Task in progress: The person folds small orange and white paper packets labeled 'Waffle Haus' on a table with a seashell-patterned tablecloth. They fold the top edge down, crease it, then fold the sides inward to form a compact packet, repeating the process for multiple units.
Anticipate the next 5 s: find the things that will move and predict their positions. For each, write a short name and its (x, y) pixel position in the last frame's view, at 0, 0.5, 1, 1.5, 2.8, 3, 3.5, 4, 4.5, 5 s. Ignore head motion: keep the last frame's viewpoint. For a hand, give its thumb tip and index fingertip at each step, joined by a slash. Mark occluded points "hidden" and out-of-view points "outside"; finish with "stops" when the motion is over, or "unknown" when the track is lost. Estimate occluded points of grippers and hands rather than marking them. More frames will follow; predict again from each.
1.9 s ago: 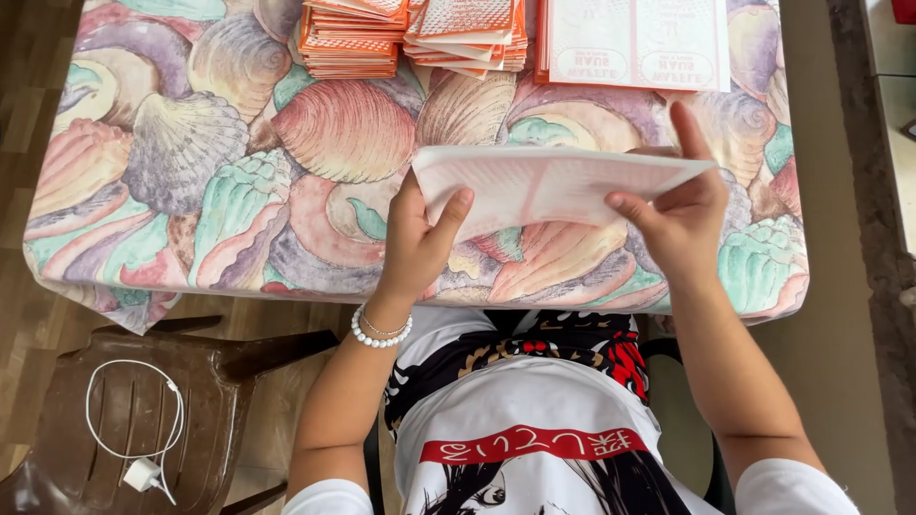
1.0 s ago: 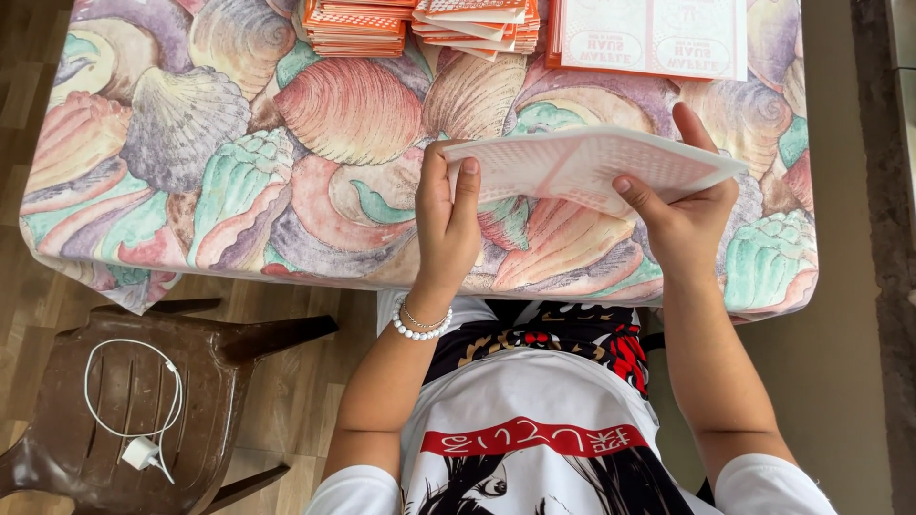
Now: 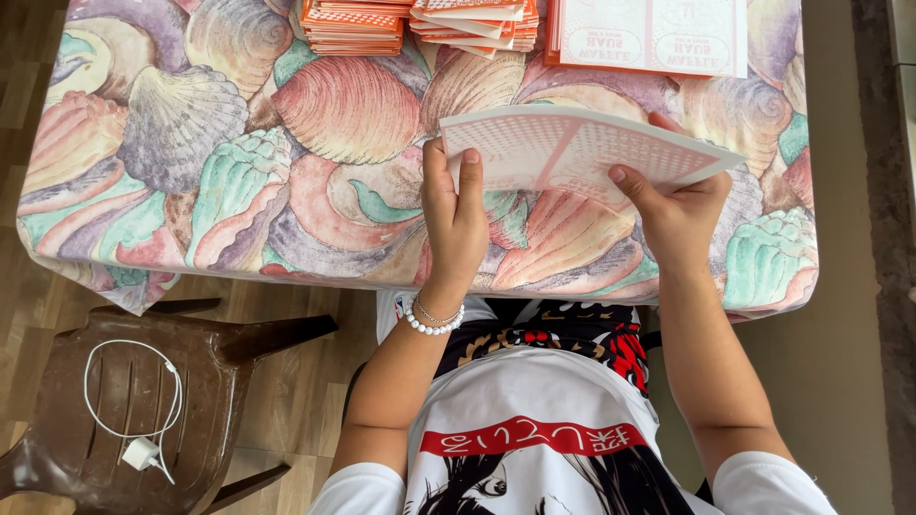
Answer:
orange and white Waffle Haus paper wrapper: (572, 152) (572, 148) (571, 148) (549, 157) (556, 219) (557, 220) (564, 226) (559, 231) stops
left hand: (469, 153)/(474, 148) (470, 151)/(475, 147) (471, 149)/(469, 150) (467, 154)/(470, 160) (464, 150)/(482, 145) (467, 155)/(485, 146) (478, 161)/(496, 151) (471, 175)/(479, 170) (476, 169)/(472, 184) (470, 174)/(462, 195)
right hand: (608, 172)/(653, 122) (607, 167)/(642, 135) (689, 138)/(777, 29) (559, 89)/(556, 96) (531, 142)/(528, 150) (531, 145)/(531, 153) (552, 160)/(530, 161) (526, 170)/(543, 175) (532, 181)/(517, 180) (533, 179)/(517, 181)

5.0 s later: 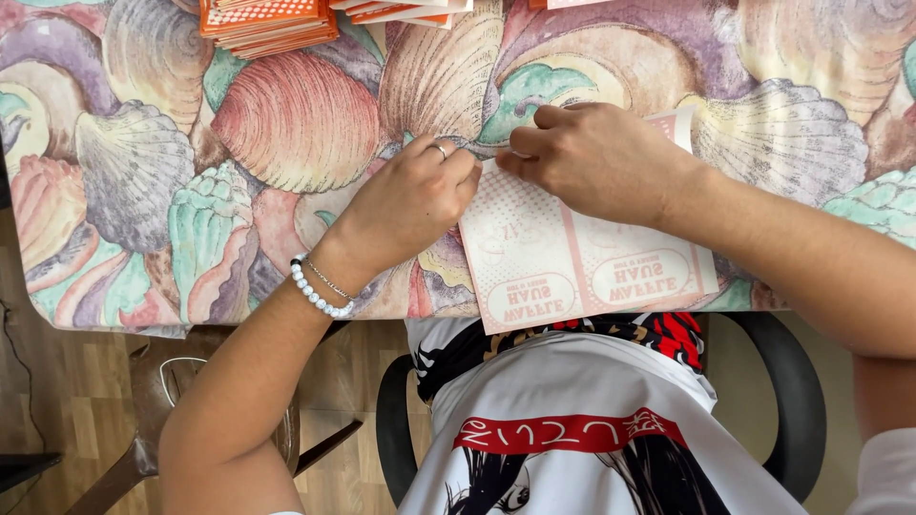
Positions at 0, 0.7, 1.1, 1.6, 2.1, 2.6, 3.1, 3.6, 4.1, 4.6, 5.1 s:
orange and white Waffle Haus paper wrapper: (575, 232) (565, 225) (560, 227) (553, 228) (553, 230) (548, 235) (545, 230) stops
left hand: (455, 172)/(451, 198) (461, 196)/(481, 140) (465, 204)/(493, 153) (476, 198)/(497, 154) (477, 202)/(504, 150) (491, 189)/(508, 151) (488, 196)/(519, 147) (482, 197)/(524, 147) (503, 181)/(546, 136) (512, 189)/(563, 133) (511, 188)/(560, 134)
right hand: (536, 161)/(518, 164) (521, 158)/(523, 156) (535, 148)/(550, 158) (562, 149)/(576, 154) (563, 147)/(579, 155) (554, 150)/(557, 148) (601, 141)/(612, 144) (613, 139)/(595, 131) (581, 145)/(597, 141) (611, 126)/(641, 139) (613, 123)/(655, 144)

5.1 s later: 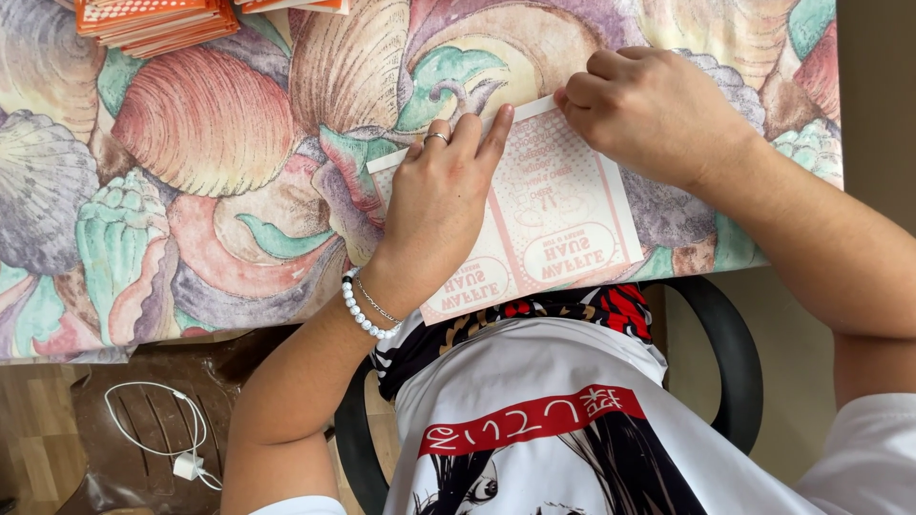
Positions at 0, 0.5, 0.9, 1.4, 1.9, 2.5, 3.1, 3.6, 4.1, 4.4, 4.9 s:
orange and white Waffle Haus paper wrapper: (505, 205) (507, 206) (518, 202) (519, 201) (518, 200) (520, 119) (504, 221) (517, 259) (509, 221) stops
left hand: (465, 168)/(508, 108) (464, 157)/(505, 112) (502, 161)/(521, 103) (499, 158)/(516, 102) (489, 118)/(513, 106) (406, 170)/(402, 151) (378, 260)/(386, 294) (433, 227)/(431, 271) (402, 191)/(401, 158) (401, 192)/(396, 150) (408, 187)/(399, 144)
right hand: (560, 94)/(604, 112) (582, 92)/(598, 118) (563, 92)/(602, 110) (559, 111)/(559, 95) (692, 103)/(630, 59) (632, 196)/outside (560, 197)/(604, 169) (396, 183)/(386, 144) (399, 127)/(396, 127) (415, 126)/(401, 120) (421, 120)/(403, 139)

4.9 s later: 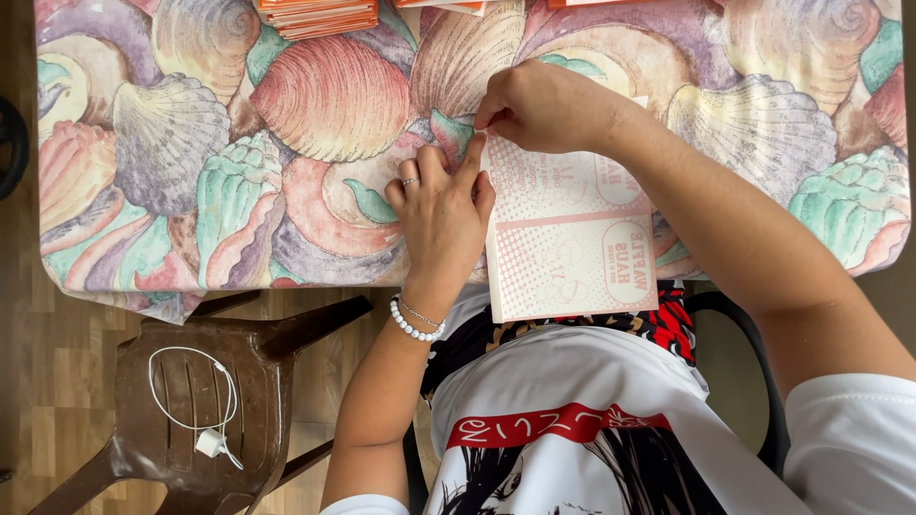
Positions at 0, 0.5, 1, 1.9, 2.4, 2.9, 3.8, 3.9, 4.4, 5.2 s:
left hand: (482, 174)/(481, 135) (484, 174)/(483, 134) (491, 173)/(482, 140) (488, 173)/(478, 139) (483, 175)/(474, 135) (483, 178)/(480, 134) (485, 178)/(498, 116) (488, 181)/(498, 118) (508, 181)/(508, 126) (512, 184)/(516, 137)
right hand: (500, 119)/(480, 135) (499, 128)/(482, 139) (495, 134)/(481, 140) (503, 140)/(529, 142) (512, 137)/(522, 144) (512, 145)/(521, 142) (550, 133)/(563, 135) (546, 135)/(566, 140) (550, 140)/(558, 137) (576, 137)/(591, 143)

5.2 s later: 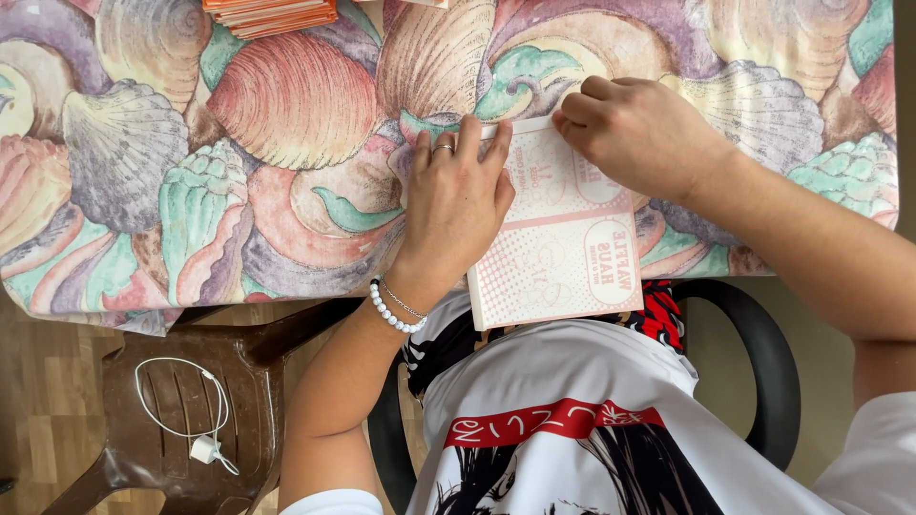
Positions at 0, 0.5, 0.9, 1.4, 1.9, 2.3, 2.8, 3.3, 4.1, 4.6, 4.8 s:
orange and white Waffle Haus paper wrapper: (547, 216) (545, 220) (541, 220) (537, 221) (537, 217) (539, 217) (539, 212) (560, 220) (615, 194) (588, 162) (583, 162)
left hand: (502, 172)/(505, 123) (514, 168)/(515, 118) (522, 171)/(517, 136) (519, 174)/(535, 114) (524, 172)/(540, 110) (526, 172)/(544, 109) (525, 164)/(545, 107) (536, 146)/(524, 139) (503, 223)/(504, 199) (472, 155)/(483, 153) (467, 188)/(494, 177)
right hand: (567, 120)/(584, 126) (582, 129)/(595, 145) (597, 117)/(581, 114) (610, 119)/(607, 139) (582, 122)/(569, 117) (566, 117)/(594, 125) (665, 103)/(623, 101) (639, 200)/(681, 87) (664, 174)/(681, 145) (643, 111)/(624, 111) (632, 113)/(619, 102)

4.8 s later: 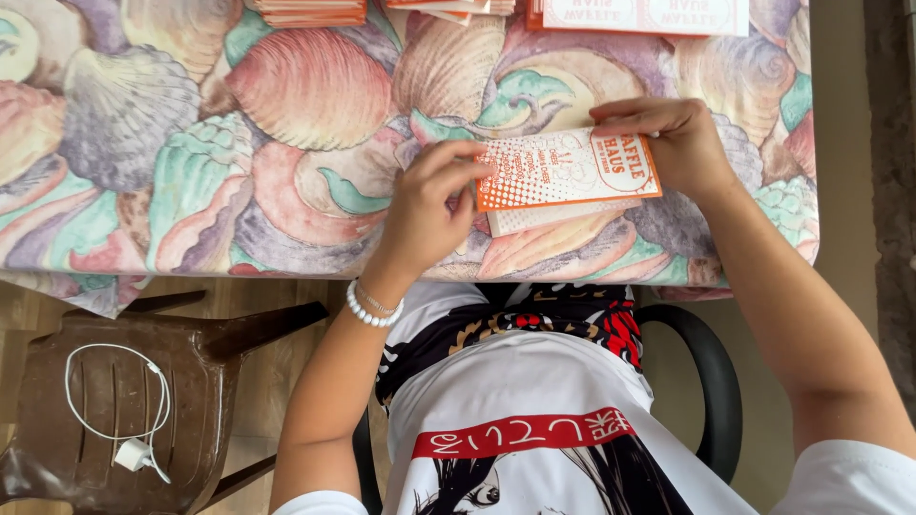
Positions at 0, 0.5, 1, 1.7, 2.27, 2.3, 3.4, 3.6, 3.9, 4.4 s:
orange and white Waffle Haus paper wrapper: (567, 172) (553, 187) (556, 187) stops
left hand: (465, 182)/(491, 173) (488, 234)/(488, 222) (495, 247)/(497, 238) (470, 185)/(473, 151) (480, 161)/(477, 159) (482, 162)/(476, 159) (463, 164)/(487, 156) (479, 194)/(494, 168) (490, 209)/(489, 163) (496, 238)/(504, 194)
right hand: (608, 139)/(599, 127) (682, 144)/(637, 111) (539, 231)/(534, 230) (516, 248)/(505, 241) (511, 250)/(493, 240) stops

